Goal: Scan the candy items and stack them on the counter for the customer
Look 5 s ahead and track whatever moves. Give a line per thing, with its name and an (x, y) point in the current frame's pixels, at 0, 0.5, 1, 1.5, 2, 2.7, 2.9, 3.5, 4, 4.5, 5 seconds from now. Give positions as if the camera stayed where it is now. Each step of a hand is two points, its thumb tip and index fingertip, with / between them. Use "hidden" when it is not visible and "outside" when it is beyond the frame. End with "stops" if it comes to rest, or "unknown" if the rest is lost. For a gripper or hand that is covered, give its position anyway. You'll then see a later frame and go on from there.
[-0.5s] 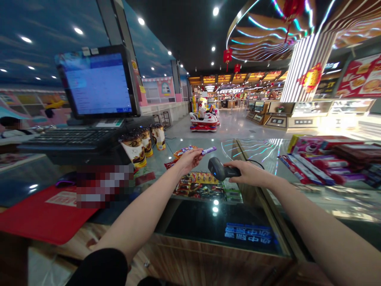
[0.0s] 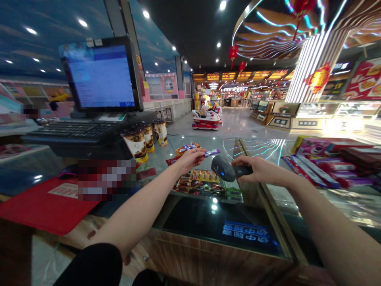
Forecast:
purple candy stick: (212, 153) (212, 153) (213, 155) (213, 155) (213, 153) (226, 154) (226, 154) (228, 151) (234, 150) (253, 150) (294, 154)
left hand: (206, 153)/(206, 151) (207, 155)/(207, 153) (209, 157)/(209, 154) (208, 156)/(208, 154) (209, 154)/(208, 152) (220, 154)/(221, 152) (220, 152)/(221, 150) (217, 152)/(223, 147) (222, 146)/(227, 143) (249, 143)/(250, 145) (291, 151)/(288, 147)
right hand: (240, 179)/(231, 167) (239, 179)/(231, 169) (240, 181)/(232, 170) (240, 186)/(232, 172) (236, 168)/(231, 170) (235, 158)/(230, 151) (235, 158)/(231, 153) (237, 157)/(235, 153) (242, 156)/(240, 152) (260, 157)/(257, 153) (300, 161)/(296, 156)

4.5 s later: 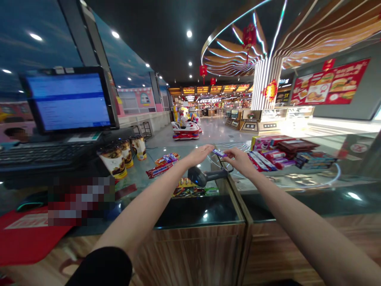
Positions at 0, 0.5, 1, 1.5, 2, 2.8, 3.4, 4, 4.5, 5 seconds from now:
purple candy stick: (219, 153) (247, 152) (281, 154) (283, 157) (283, 158) hidden hidden hidden hidden hidden
left hand: (214, 148)/(216, 150) (244, 150)/(243, 148) (274, 161)/(277, 152) (276, 164)/(278, 154) (275, 165)/(278, 155) (239, 157)/(245, 154) (210, 154)/(215, 151) (178, 156)/(183, 153) (178, 164)/(177, 156) (174, 156)/(177, 154)
right hand: (225, 158)/(223, 155) (252, 156)/(250, 153) (288, 158)/(285, 152) (291, 159)/(286, 150) (293, 161)/(287, 149) (276, 160)/(268, 154) (248, 157)/(240, 152) (219, 157)/(212, 154) (213, 160)/(206, 157) (214, 160)/(207, 156)

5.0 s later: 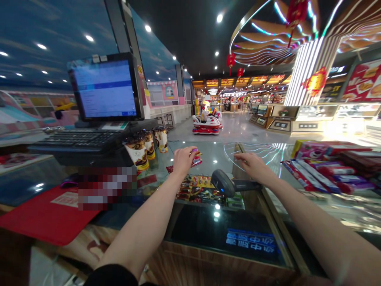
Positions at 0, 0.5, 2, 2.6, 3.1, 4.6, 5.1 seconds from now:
black handheld barcode scanner: (230, 184) (230, 184) (230, 184) (230, 184) (229, 183) (231, 167) (230, 172)
purple candy stick: (193, 151) (209, 150) (223, 155) (224, 158) (210, 154) (206, 152) (206, 152)
left hand: (197, 152)/(199, 150) (205, 147)/(204, 145) (216, 152)/(219, 150) (217, 157)/(218, 154) (206, 153)/(206, 152) (203, 151)/(202, 151) (203, 151)/(202, 151)
right hand: (242, 162)/(233, 157) (240, 159)/(234, 153) (233, 159)/(228, 156) (233, 160)/(228, 155) (243, 196)/(227, 176) (240, 179)/(234, 167) (239, 184)/(232, 171)

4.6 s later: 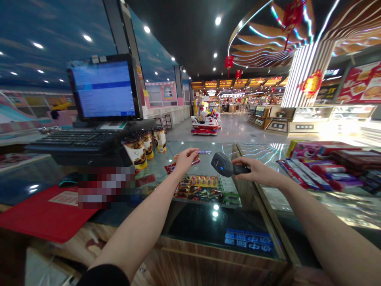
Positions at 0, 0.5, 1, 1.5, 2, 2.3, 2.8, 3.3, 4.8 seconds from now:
black handheld barcode scanner: (228, 166) (227, 171) (225, 179) stops
purple candy stick: (204, 152) (204, 151) (204, 151) (210, 151) (218, 152) (224, 149) (251, 148) (285, 149) (334, 169)
left hand: (201, 151)/(200, 150) (201, 150)/(200, 151) (201, 150)/(200, 150) (206, 151)/(206, 149) (213, 151)/(211, 147) (219, 147)/(214, 145) (243, 145)/(237, 143) (275, 150)/(275, 145) (343, 179)/(340, 161)
right hand: (236, 177)/(230, 166) (235, 182)/(228, 170) (235, 192)/(227, 176) (232, 162)/(225, 154) (228, 162)/(223, 155) (235, 157)/(229, 153) (262, 154)/(257, 150) (299, 158)/(293, 152) (344, 174)/(333, 161)

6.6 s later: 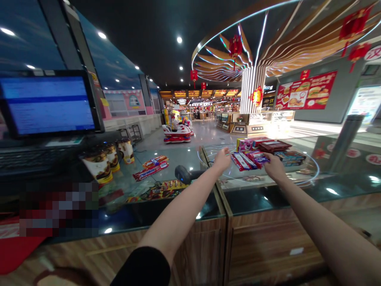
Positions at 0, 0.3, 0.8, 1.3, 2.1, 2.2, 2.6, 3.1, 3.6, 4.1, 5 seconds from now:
purple candy stick: hidden hidden hidden hidden (158, 166) (158, 166) (153, 158) (160, 157) (168, 158) (169, 158) (172, 158)
left hand: (232, 157)/(229, 148) (217, 156)/(215, 146) (185, 154)/(183, 145) (158, 160)/(159, 154) (160, 170)/(160, 163) (159, 168)/(160, 163) (151, 159)/(153, 156) (157, 158)/(157, 156) (165, 160)/(166, 156) (164, 159)/(164, 157) (167, 160)/(167, 159)
right hand: (266, 162)/(263, 153) (253, 159)/(249, 149) (224, 158)/(219, 149) (209, 160)/(203, 153) (203, 164)/(197, 161) (203, 164)/(198, 161) (204, 164)/(199, 161) (201, 168)/(196, 164) (199, 169)/(194, 166) (197, 173)/(193, 169) (195, 174)/(191, 169)

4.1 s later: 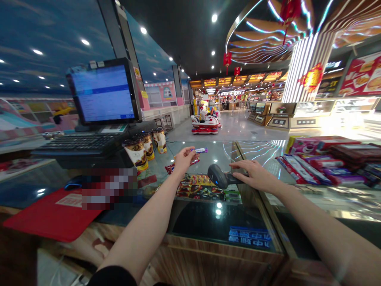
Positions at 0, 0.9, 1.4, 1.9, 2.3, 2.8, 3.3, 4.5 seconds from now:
black handheld barcode scanner: (224, 177) (224, 177) (224, 177) (224, 177) (224, 177) (224, 177) (224, 177) (223, 164)
purple candy stick: (201, 150) (204, 151) (216, 154) (218, 157) (216, 153) (210, 148) (198, 150) (199, 154)
left hand: (196, 151)/(195, 148) (199, 153)/(199, 152) (212, 159)/(208, 157) (215, 159)/(217, 156) (212, 153)/(213, 151) (212, 155)/(210, 148) (198, 152)/(197, 147) (195, 154)/(198, 152)
right hand: (234, 174)/(229, 167) (232, 175)/(227, 167) (230, 160)/(227, 153) (225, 159)/(223, 158) (220, 157)/(219, 155) (217, 161)/(208, 157) (232, 169)/(227, 166) (231, 175)/(226, 165)

